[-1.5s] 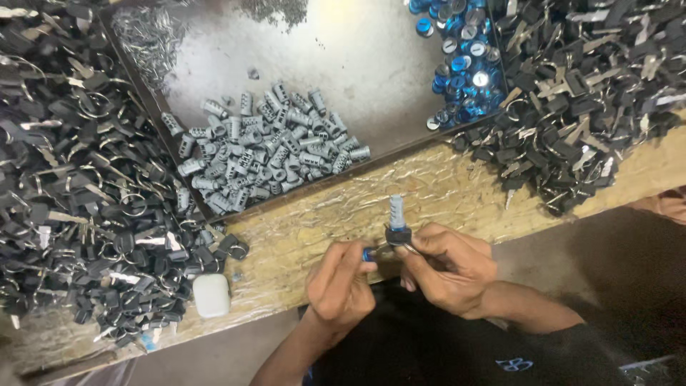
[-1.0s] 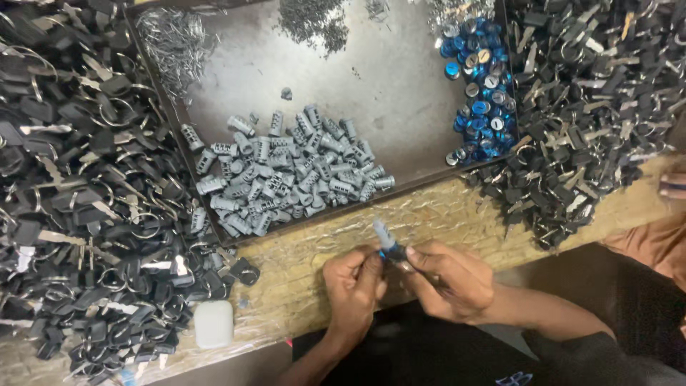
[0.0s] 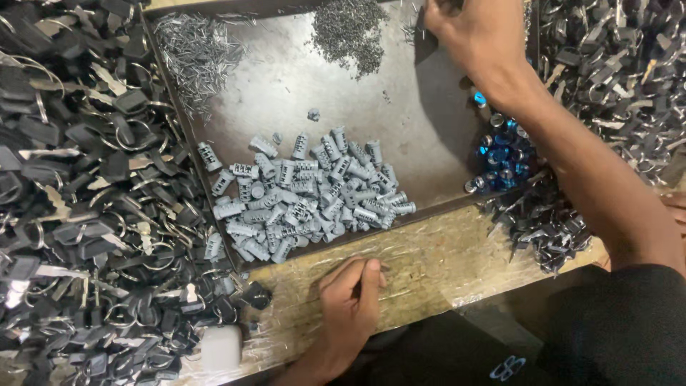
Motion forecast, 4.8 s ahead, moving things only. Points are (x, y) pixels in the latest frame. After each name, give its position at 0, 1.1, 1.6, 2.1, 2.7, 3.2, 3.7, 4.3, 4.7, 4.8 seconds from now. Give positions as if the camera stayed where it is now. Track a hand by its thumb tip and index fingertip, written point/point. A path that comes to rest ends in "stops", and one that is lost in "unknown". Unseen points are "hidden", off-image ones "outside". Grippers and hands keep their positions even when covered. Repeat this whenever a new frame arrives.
left hand: (376, 263)/(381, 274) (353, 265)/(359, 263) (404, 275)/(400, 271) (397, 279)/(395, 275) (385, 263)/(387, 265) (380, 256)/(384, 258) (399, 273)/(407, 270) (390, 278)/(396, 275) (386, 267)/(391, 264) (388, 264)/(391, 260)
right hand: (437, 15)/(445, 12) (419, 203)/(417, 199) (420, 265)/(422, 263) (408, 274)/(417, 271) (428, 75)/(419, 53) (445, 118)/(441, 111) (414, 284)/(428, 282) (411, 284)/(422, 280) (414, 279)/(413, 265) (415, 279)/(408, 261)

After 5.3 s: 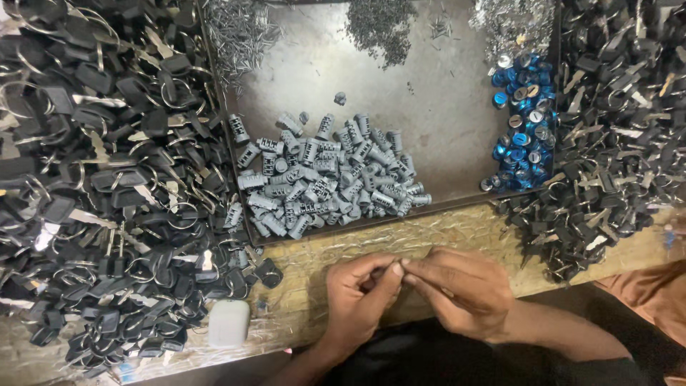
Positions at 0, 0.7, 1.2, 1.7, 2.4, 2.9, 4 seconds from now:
grey lock cylinder: hidden hidden (432, 271) (424, 281) (388, 273) (397, 277) hidden
round blue and silver lock cap: (487, 184) (487, 184) (487, 184) (487, 184) (487, 184) (450, 163) hidden
left hand: (400, 269)/(407, 265) (385, 263)/(391, 269) (415, 268)/(420, 276) (415, 278)/(410, 283) (385, 268)/(385, 262) (388, 277)/(396, 269) (410, 310)/(412, 304)
right hand: (410, 279)/(411, 260) (435, 142)/(436, 120) (438, 276)/(444, 257) (428, 284)/(435, 265) (425, 262)/(433, 243) (459, 181)/(454, 160) (396, 326)/(415, 309)

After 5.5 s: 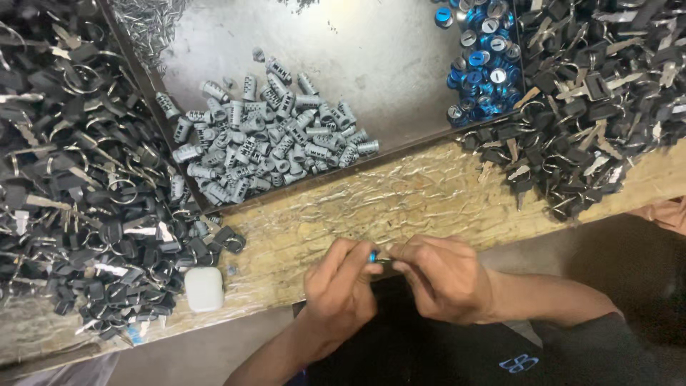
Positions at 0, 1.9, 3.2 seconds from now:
round blue and silver lock cap: (372, 257) (394, 203) hidden
pair of black-headed keys on a ring: (389, 261) (414, 195) (417, 198)
left hand: (373, 258)/(374, 242) (379, 208)/(377, 200) (390, 229)/(398, 221)

